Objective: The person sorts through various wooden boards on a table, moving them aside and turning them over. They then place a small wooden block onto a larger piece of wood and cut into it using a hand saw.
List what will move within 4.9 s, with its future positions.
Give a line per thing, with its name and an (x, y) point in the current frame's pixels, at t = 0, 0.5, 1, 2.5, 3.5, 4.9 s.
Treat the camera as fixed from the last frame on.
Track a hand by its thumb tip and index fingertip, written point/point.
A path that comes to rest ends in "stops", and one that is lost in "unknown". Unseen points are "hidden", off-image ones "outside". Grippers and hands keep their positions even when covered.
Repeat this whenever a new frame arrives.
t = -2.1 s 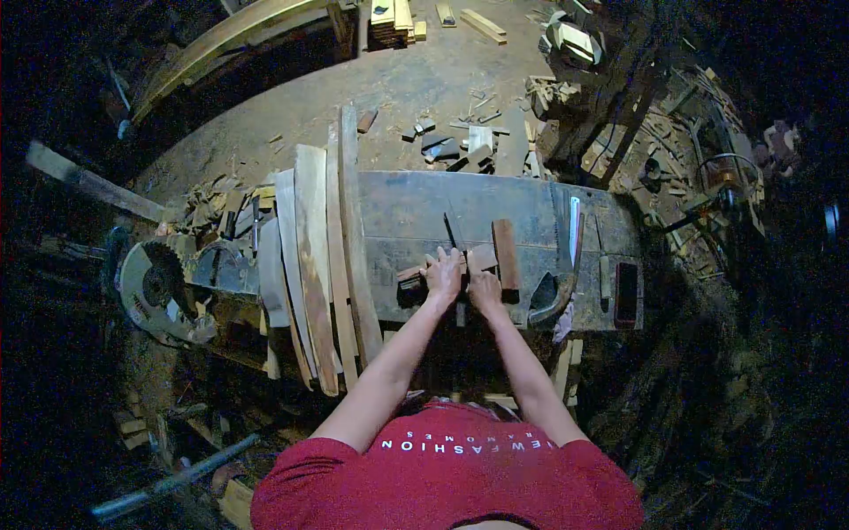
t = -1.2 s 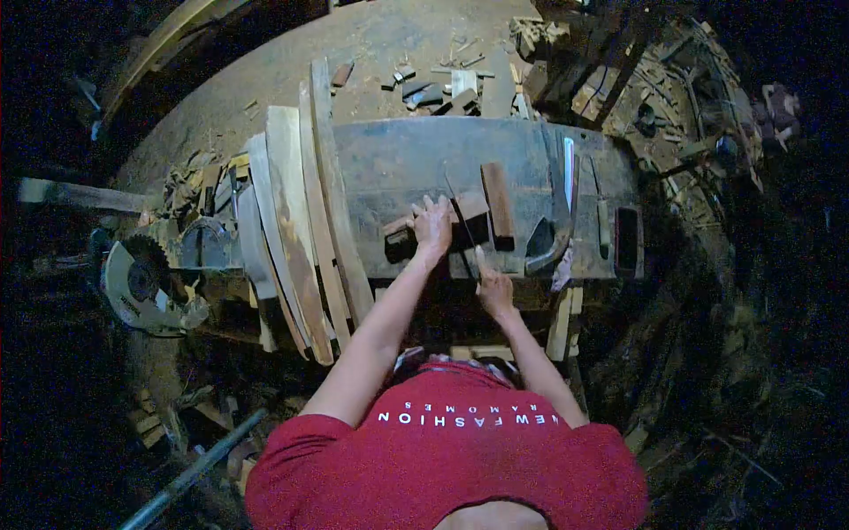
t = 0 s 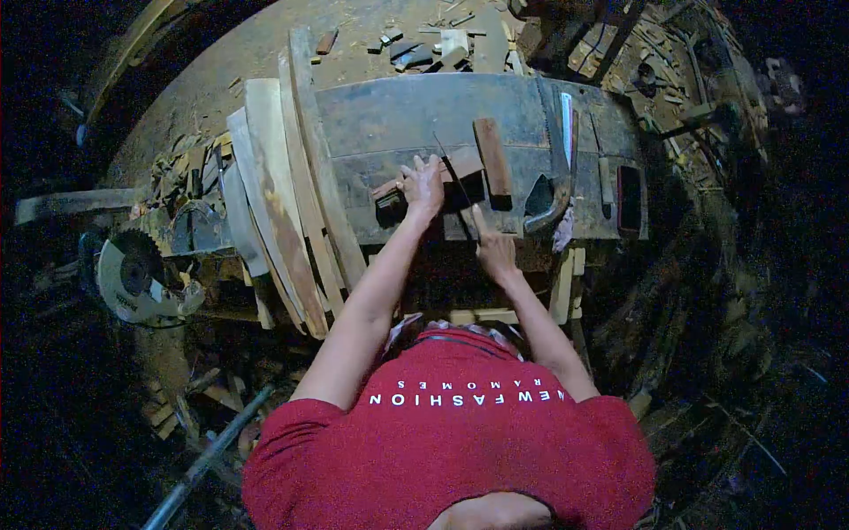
small hand saw with wooden handle: (462, 189) (466, 196) (460, 180) (447, 161) (461, 191) (445, 159)
right hand: (482, 239)/(478, 204) (487, 240)/(481, 208) (474, 223)/(469, 189) (461, 205)/(458, 172) (483, 246)/(478, 209) (458, 195)/(454, 159)

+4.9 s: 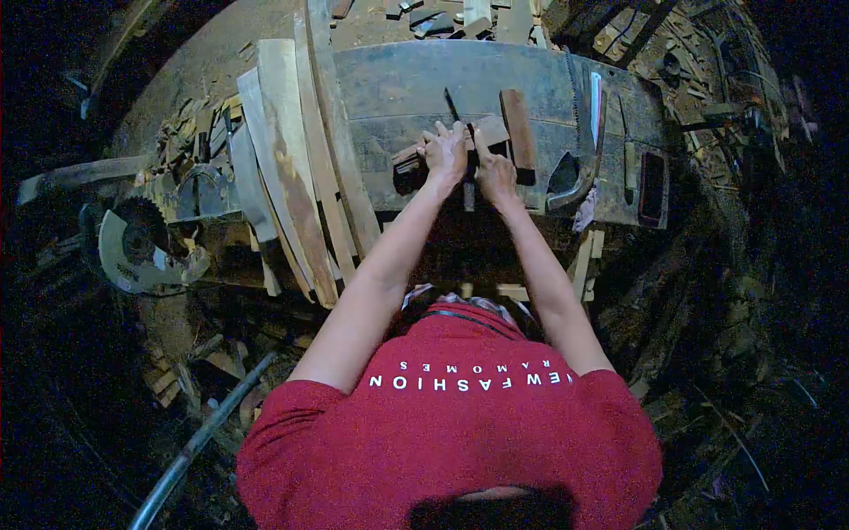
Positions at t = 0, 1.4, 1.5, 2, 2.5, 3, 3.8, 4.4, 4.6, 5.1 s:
small hand saw with wooden handle: (471, 127) (491, 167) (487, 157) (494, 169) (485, 154) (484, 150) (471, 125) (492, 182) (510, 204) (503, 186)
left hand: (455, 143)/(455, 127) (455, 138)/(455, 129) (455, 141)/(455, 133) (454, 140)/(453, 131) (455, 142)/(457, 128) (455, 142)/(456, 129) (455, 140)/(456, 127) (451, 146)/(453, 126) (447, 157)/(451, 131) (450, 178)/(449, 141)
right hand: (482, 165)/(480, 128) (502, 212)/(503, 179) (499, 199)/(498, 165) (508, 216)/(503, 179) (499, 199)/(497, 166) (496, 190)/(494, 157) (480, 170)/(483, 136) (508, 234)/(505, 197) (511, 259)/(518, 227) (513, 242)/(515, 207)

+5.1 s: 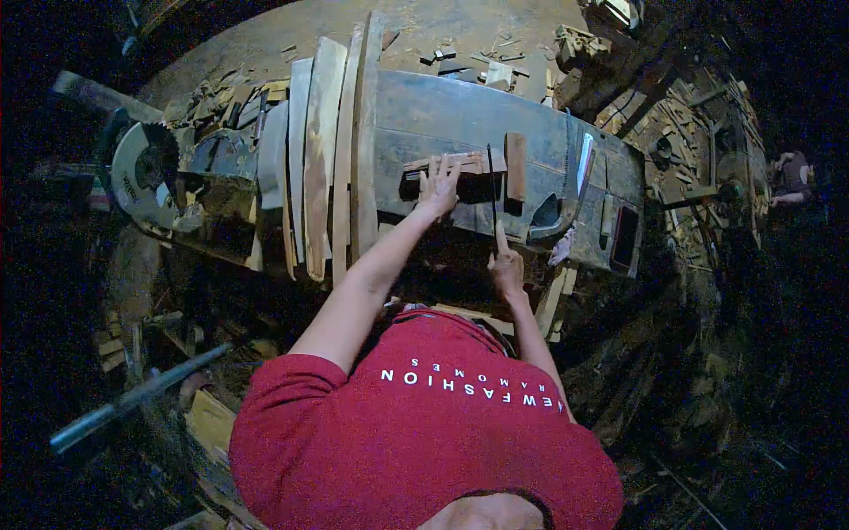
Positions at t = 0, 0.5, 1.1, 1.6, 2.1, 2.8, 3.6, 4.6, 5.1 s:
small hand saw with wooden handle: (496, 203) (486, 182) (483, 167) (479, 152) (478, 150) (482, 168) (479, 159) (483, 175) (484, 173)
left hand: (450, 193)/(457, 160) (468, 170)/(471, 152) stops
right hand: (496, 255)/(503, 222) (485, 210)/(493, 187) (487, 212)/(491, 177) (480, 191)/(482, 165) (481, 188)/(483, 158) (490, 211)/(490, 177) (489, 206)/(491, 172) (491, 225)/(493, 190) (485, 218)/(491, 187)

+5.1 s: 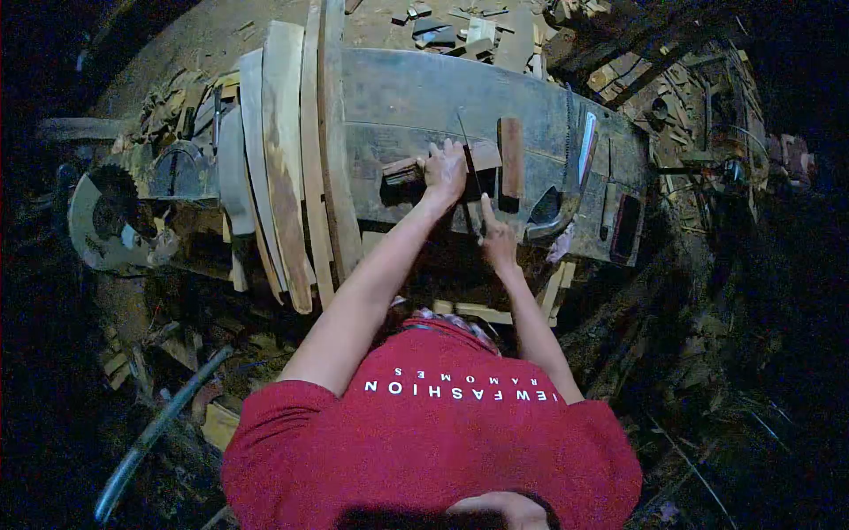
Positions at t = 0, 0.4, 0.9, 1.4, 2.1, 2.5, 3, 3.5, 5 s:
small hand saw with wooden handle: (476, 174) (469, 147) (466, 138) (466, 137) (476, 174) (508, 208) (531, 189) (523, 201) hidden
left hand: (458, 161)/(455, 148) (456, 162)/(457, 147) (457, 161)/(455, 148) (455, 165)/(457, 148) (456, 163)/(456, 146) (454, 165)/(464, 144) (461, 180)/(469, 162) (425, 314)/(422, 307) (341, 349)/(339, 347)
right hand: (479, 225)/(486, 192) (481, 204)/(481, 168) (475, 189)/(478, 156) (477, 190)/(476, 156) (485, 225)/(489, 191) (502, 257)/(516, 229) (518, 229)/(520, 238) (508, 221)/(526, 199) (424, 218)/(423, 206)

